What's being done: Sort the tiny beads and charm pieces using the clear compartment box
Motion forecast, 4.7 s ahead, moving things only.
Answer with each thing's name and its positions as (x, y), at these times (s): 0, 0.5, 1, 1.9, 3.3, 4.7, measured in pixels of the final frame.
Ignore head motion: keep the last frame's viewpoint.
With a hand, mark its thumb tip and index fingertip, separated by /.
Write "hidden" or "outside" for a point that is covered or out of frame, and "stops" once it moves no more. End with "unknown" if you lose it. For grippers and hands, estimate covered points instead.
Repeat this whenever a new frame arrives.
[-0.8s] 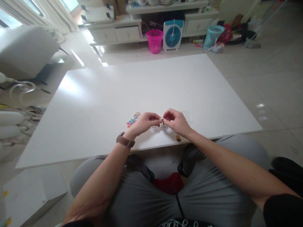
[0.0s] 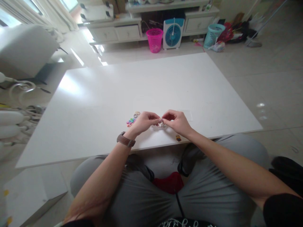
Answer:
left hand: (164, 121)/(161, 123) (155, 116)/(155, 116) (155, 116)/(155, 116) (148, 111)/(148, 112) (139, 113)/(138, 113) (132, 110)/(132, 113)
right hand: (162, 120)/(162, 121) (163, 125)/(162, 125) (162, 125)/(162, 126) (161, 129)/(163, 130) (164, 122)/(166, 125) (164, 123)/(166, 126)

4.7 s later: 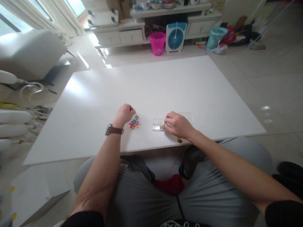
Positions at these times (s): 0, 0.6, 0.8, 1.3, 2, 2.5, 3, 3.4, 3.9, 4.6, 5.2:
gold ring charm: (137, 115) (137, 115) (137, 115) (136, 115) (148, 115) (159, 122) (156, 123) hidden hidden hidden (156, 124)
left hand: (133, 111)/(133, 114) (133, 112)/(134, 114) (135, 113)/(134, 114) (135, 115)/(135, 116) (148, 116)/(146, 118) (158, 123)/(159, 124) (155, 123)/(156, 124) (156, 125)/(157, 128) (156, 124)/(157, 124) (153, 127)/(157, 126) (142, 118)/(143, 116)
right hand: (164, 124)/(166, 127) (164, 124)/(166, 127) (165, 124)/(166, 127) (164, 124)/(166, 127) (163, 125)/(162, 128) (158, 123)/(160, 122) (163, 119)/(163, 120) (164, 120)/(163, 120) (163, 121)/(162, 122) (165, 121)/(164, 122) (162, 129)/(161, 120)

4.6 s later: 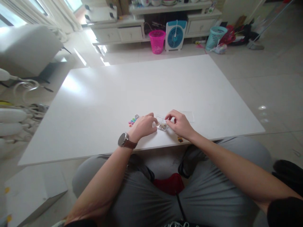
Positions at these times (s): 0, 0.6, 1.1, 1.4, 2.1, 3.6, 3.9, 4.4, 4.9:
silver ring charm: (137, 117) (137, 117) (137, 117) (137, 115) (139, 115) (155, 122) (155, 123) (155, 125) hidden
left hand: (154, 127)/(158, 125) (143, 117)/(144, 115) (136, 116)/(138, 115) (135, 116)/(138, 116) (138, 115)/(140, 117) (154, 122)/(157, 122) (155, 122)/(156, 124) (145, 114)/(147, 116) (157, 124)/(159, 125)
right hand: (167, 120)/(166, 121) (163, 128)/(162, 119) (165, 128)/(163, 118) (165, 128)/(163, 119) (165, 128)/(163, 120) (166, 129)/(160, 121) (164, 130)/(159, 122) (166, 128)/(161, 120) (164, 127)/(160, 123)

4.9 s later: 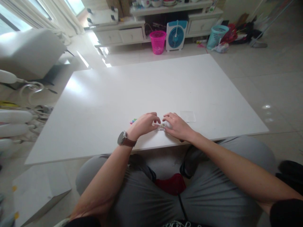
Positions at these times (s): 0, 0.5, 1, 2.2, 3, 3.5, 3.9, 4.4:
left hand: (158, 125)/(160, 125) (160, 126)/(161, 126) (159, 125)/(160, 126) (154, 122)/(155, 123) (155, 124)/(157, 124) (156, 124)/(157, 120) (155, 123)/(159, 116) (156, 122)/(156, 118)

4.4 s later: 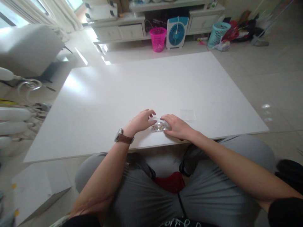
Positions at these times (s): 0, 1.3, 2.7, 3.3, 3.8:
left hand: (155, 121)/(156, 117) (137, 122)/(140, 123) (151, 124)/(152, 124) stops

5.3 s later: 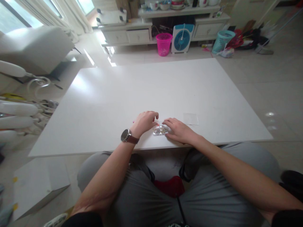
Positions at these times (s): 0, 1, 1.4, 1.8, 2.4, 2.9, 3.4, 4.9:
yellow-orange bead: hidden hidden hidden hidden hidden (142, 126) (141, 126) (160, 121)
left hand: (157, 123)/(157, 120) (158, 123)/(159, 122) (155, 124)/(158, 124) (155, 124)/(157, 124) (156, 124)/(155, 123) (137, 120)/(137, 120) (139, 127)/(142, 126) (161, 124)/(159, 119)

